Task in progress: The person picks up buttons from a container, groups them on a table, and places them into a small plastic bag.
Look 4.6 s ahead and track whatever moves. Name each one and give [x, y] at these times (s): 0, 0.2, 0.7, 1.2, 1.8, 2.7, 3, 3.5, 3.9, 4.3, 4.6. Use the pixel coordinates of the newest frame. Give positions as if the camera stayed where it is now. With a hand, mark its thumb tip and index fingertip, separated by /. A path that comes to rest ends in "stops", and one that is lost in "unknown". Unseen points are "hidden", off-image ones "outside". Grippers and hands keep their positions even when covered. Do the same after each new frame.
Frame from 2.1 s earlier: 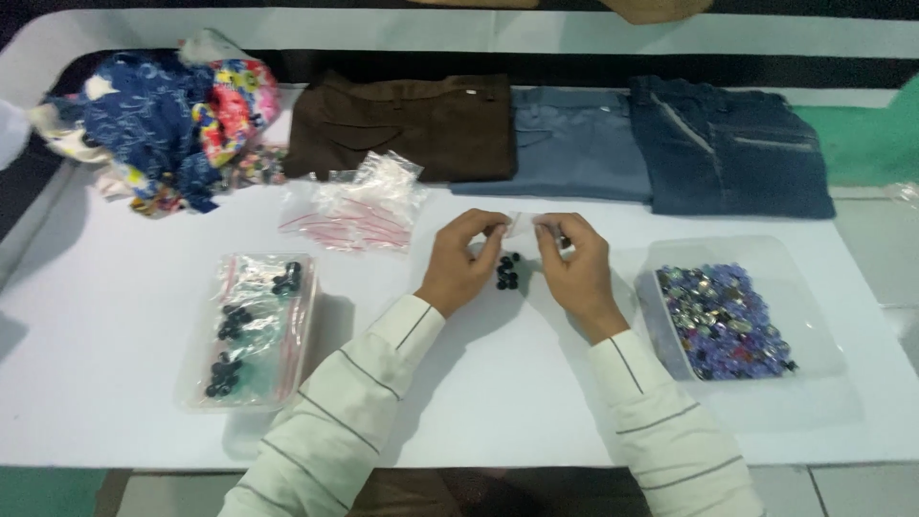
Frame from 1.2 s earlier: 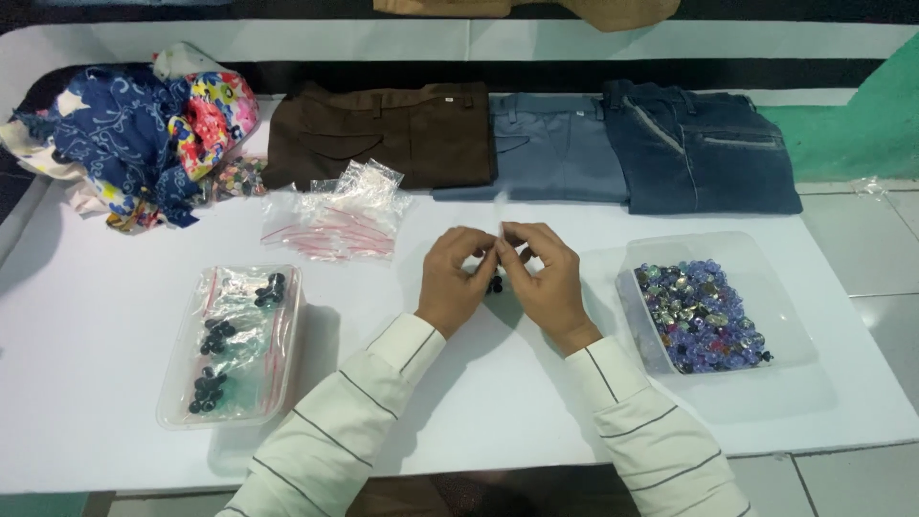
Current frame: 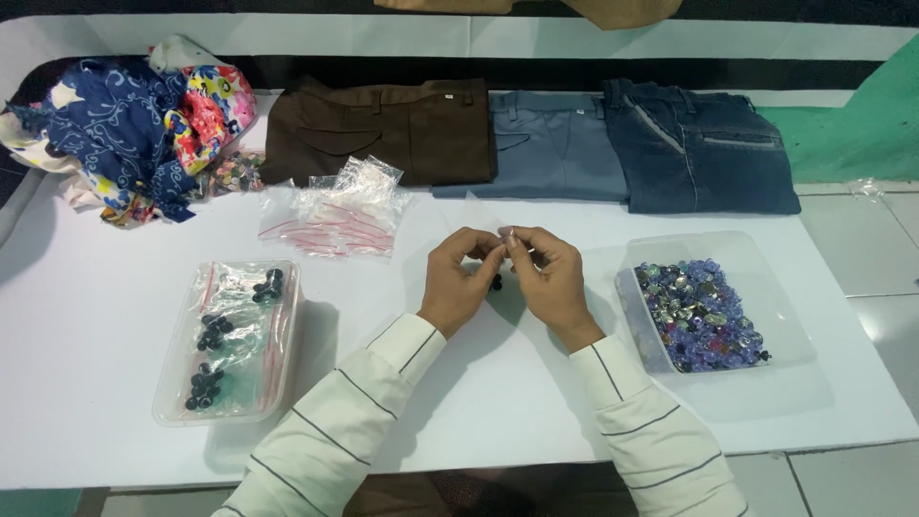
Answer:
small clear zip bag: [492, 230] [501, 233] [493, 235] [496, 241] [504, 254] [500, 253] [495, 253] [465, 234] [466, 237] [479, 247] [471, 239]
left hand: [504, 247]/[503, 249] [497, 240]/[495, 244] [501, 252]/[498, 255] [500, 259]/[495, 262] [513, 273]/[517, 226] [512, 276]/[511, 227] [510, 275]/[507, 226] [483, 248]/[471, 206] [487, 250]/[471, 210] [502, 262]/[490, 223] [494, 251]/[477, 215]
right hand: [511, 236]/[500, 233] [517, 233]/[504, 232] [503, 235]/[494, 236] [511, 242]/[505, 234] [512, 246]/[506, 250] [511, 243]/[506, 236] [511, 238]/[503, 238] [513, 274]/[484, 262] [505, 256]/[493, 248] [506, 235]/[498, 221] [513, 240]/[502, 229]

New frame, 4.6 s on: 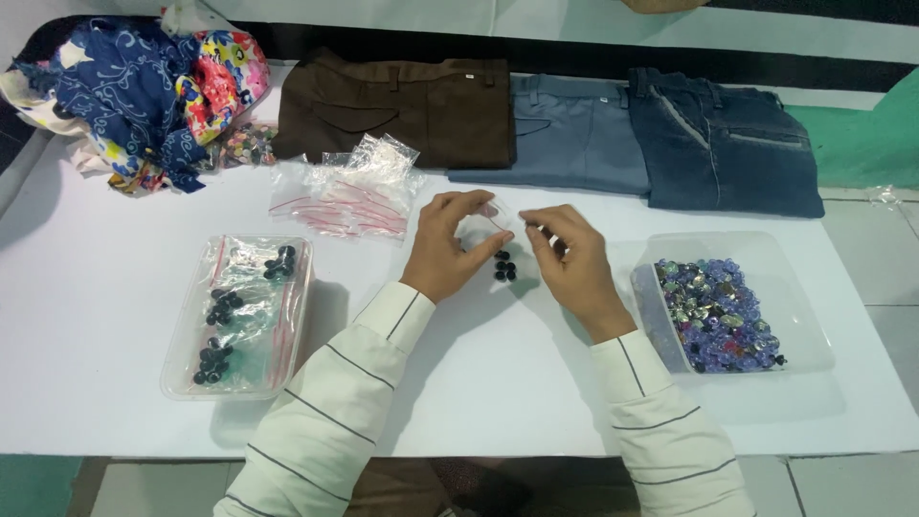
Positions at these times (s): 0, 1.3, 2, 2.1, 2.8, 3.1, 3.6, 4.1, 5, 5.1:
small clear zip bag: [485, 221] [493, 227] [479, 223] [483, 224] [493, 230] [495, 232] [480, 224] [500, 237] [500, 262] [501, 267]
bunch of black buttons: [504, 266] [504, 266] [504, 266] [501, 272] [497, 277] [497, 277] [503, 271] [481, 252] [496, 299] [500, 305]
left hand: [508, 235]/[493, 197] [516, 243]/[501, 204] [505, 235]/[489, 198] [508, 239]/[492, 200] [514, 244]/[500, 205] [519, 245]/[504, 205] [503, 237]/[487, 197] [526, 256]/[515, 213] [510, 260]/[508, 241] [510, 265]/[504, 245]
right hand: [530, 225]/[519, 213] [533, 229]/[529, 216] [517, 279]/[498, 257] [513, 288]/[498, 273] [532, 224]/[526, 213] [534, 219]/[525, 206] [509, 278]/[499, 272] [520, 228]/[517, 217] [512, 266]/[512, 261] [510, 272]/[513, 264]

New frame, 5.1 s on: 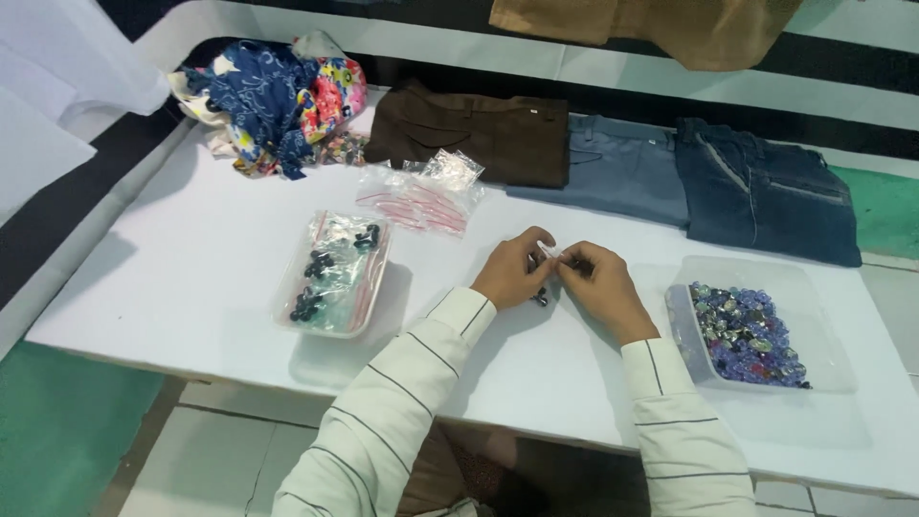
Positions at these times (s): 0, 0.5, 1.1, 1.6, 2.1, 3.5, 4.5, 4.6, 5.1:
small clear zip bag: [546, 266] [533, 297] [521, 333] [429, 298] [338, 241] [364, 229] stops
bunch of black buttons: [541, 297] [532, 320] [544, 356] [454, 321] [361, 252] [381, 241] stops
left hand: [555, 263]/[551, 246] [521, 282]/[517, 280] [494, 347]/[488, 325] [391, 317]/[391, 278] [308, 249]/[316, 240] [514, 323]/[519, 309] [712, 258]/[739, 259] [702, 258]/[726, 257] [704, 260]/[726, 258]
right hand: [555, 268]/[557, 263] [544, 319]/[542, 314] [556, 330]/[563, 315] [454, 301]/[464, 270] [358, 242]/[361, 216] [526, 268]/[516, 266] [767, 306]/[741, 298] [778, 300]/[756, 285] [777, 324]/[757, 329]

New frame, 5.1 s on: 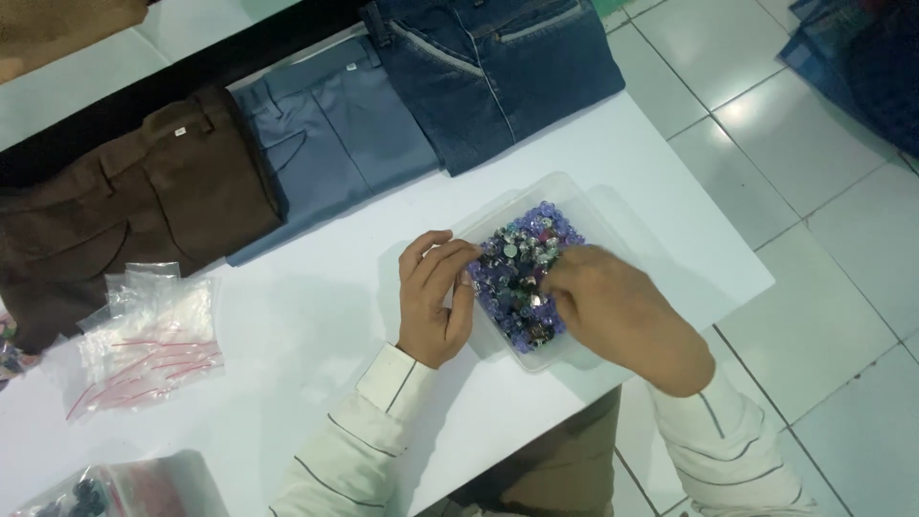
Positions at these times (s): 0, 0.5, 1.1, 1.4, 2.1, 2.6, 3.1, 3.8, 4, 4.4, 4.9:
dark round button: hidden hidden hidden hidden hidden [522, 244] [494, 256] [480, 244] [470, 243] stops
left hand: [460, 273]/[481, 251] [456, 274]/[479, 255] [456, 274]/[476, 256] [454, 277]/[475, 260] [463, 288]/[479, 274] [520, 247]/[520, 227] [493, 265]/[497, 247] [479, 255]/[486, 237] [467, 256]/[476, 239] [460, 254]/[467, 237] [461, 256]/[468, 239]
right hand: [560, 295]/[550, 298] [551, 302]/[539, 296] [542, 266]/[539, 254] [514, 247]/[509, 240] [527, 266]/[518, 262] [529, 257]/[519, 235] [542, 228]/[548, 226] [538, 259]/[525, 236] [500, 261]/[495, 264] [507, 256]/[511, 278] [500, 254]/[498, 279]

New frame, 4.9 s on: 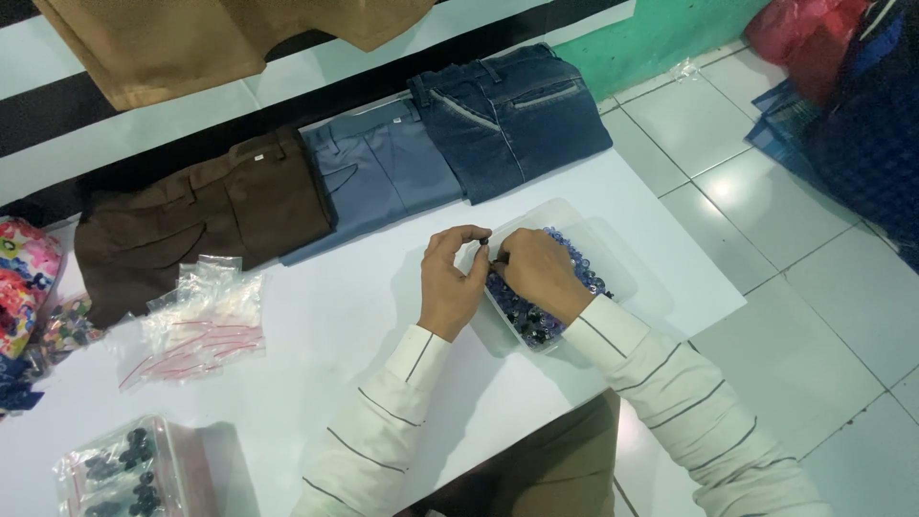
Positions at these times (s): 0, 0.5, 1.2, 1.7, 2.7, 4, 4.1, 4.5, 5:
dark round button: [484, 241] [486, 245] [356, 295] [357, 295] hidden [357, 295] stops
dark round button: hidden [501, 244] [380, 281] [367, 290] hidden [365, 288] stops
left hand: [481, 249]/[488, 235] [483, 254]/[489, 238] [355, 304]/[354, 288] [357, 305]/[357, 288] [409, 296]/[415, 278] [526, 266]/[530, 251] [528, 267]/[527, 253] [531, 277]/[529, 267] [520, 287]/[521, 273]
right hand: [511, 254]/[510, 273] [498, 248]/[507, 246] [378, 287]/[383, 282] [362, 299]/[357, 288] [435, 336]/[422, 312] [536, 259]/[527, 252] [537, 260]/[524, 255] [588, 279]/[577, 284] [569, 268]/[558, 260]

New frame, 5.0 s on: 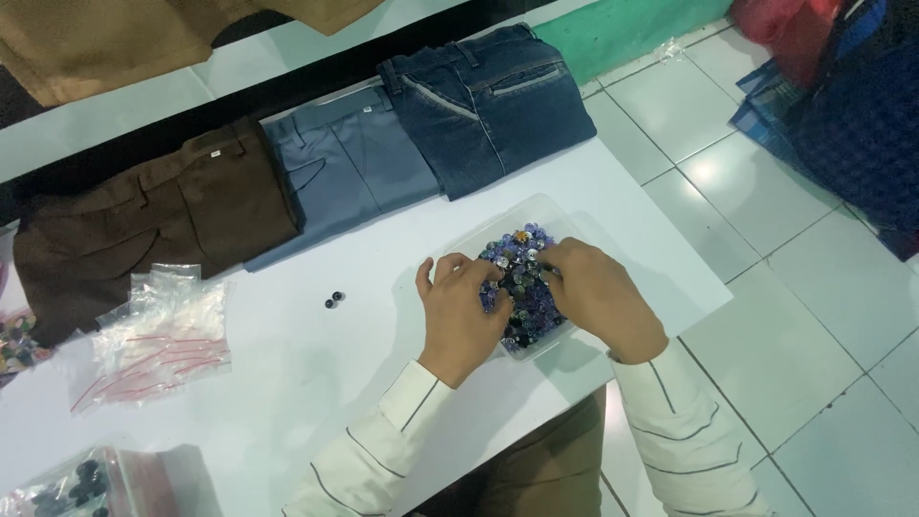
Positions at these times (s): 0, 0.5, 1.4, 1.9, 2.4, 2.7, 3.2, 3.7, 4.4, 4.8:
left hand: [501, 294]/[502, 280] [496, 296]/[497, 282] [493, 292]/[498, 281] [493, 289]/[499, 276] [497, 289]/[503, 280] [495, 290]/[502, 280] [495, 291]/[503, 282] [497, 284]/[506, 272] [458, 282]/[465, 268] [470, 285]/[480, 272]
right hand: [553, 274]/[541, 264] [551, 276]/[541, 270] [532, 259]/[526, 248] [523, 293]/[510, 293] [530, 288]/[522, 274] [534, 274]/[529, 272] [535, 283]/[530, 272] [532, 268]/[520, 259] [471, 284]/[461, 261] [530, 277]/[524, 261]

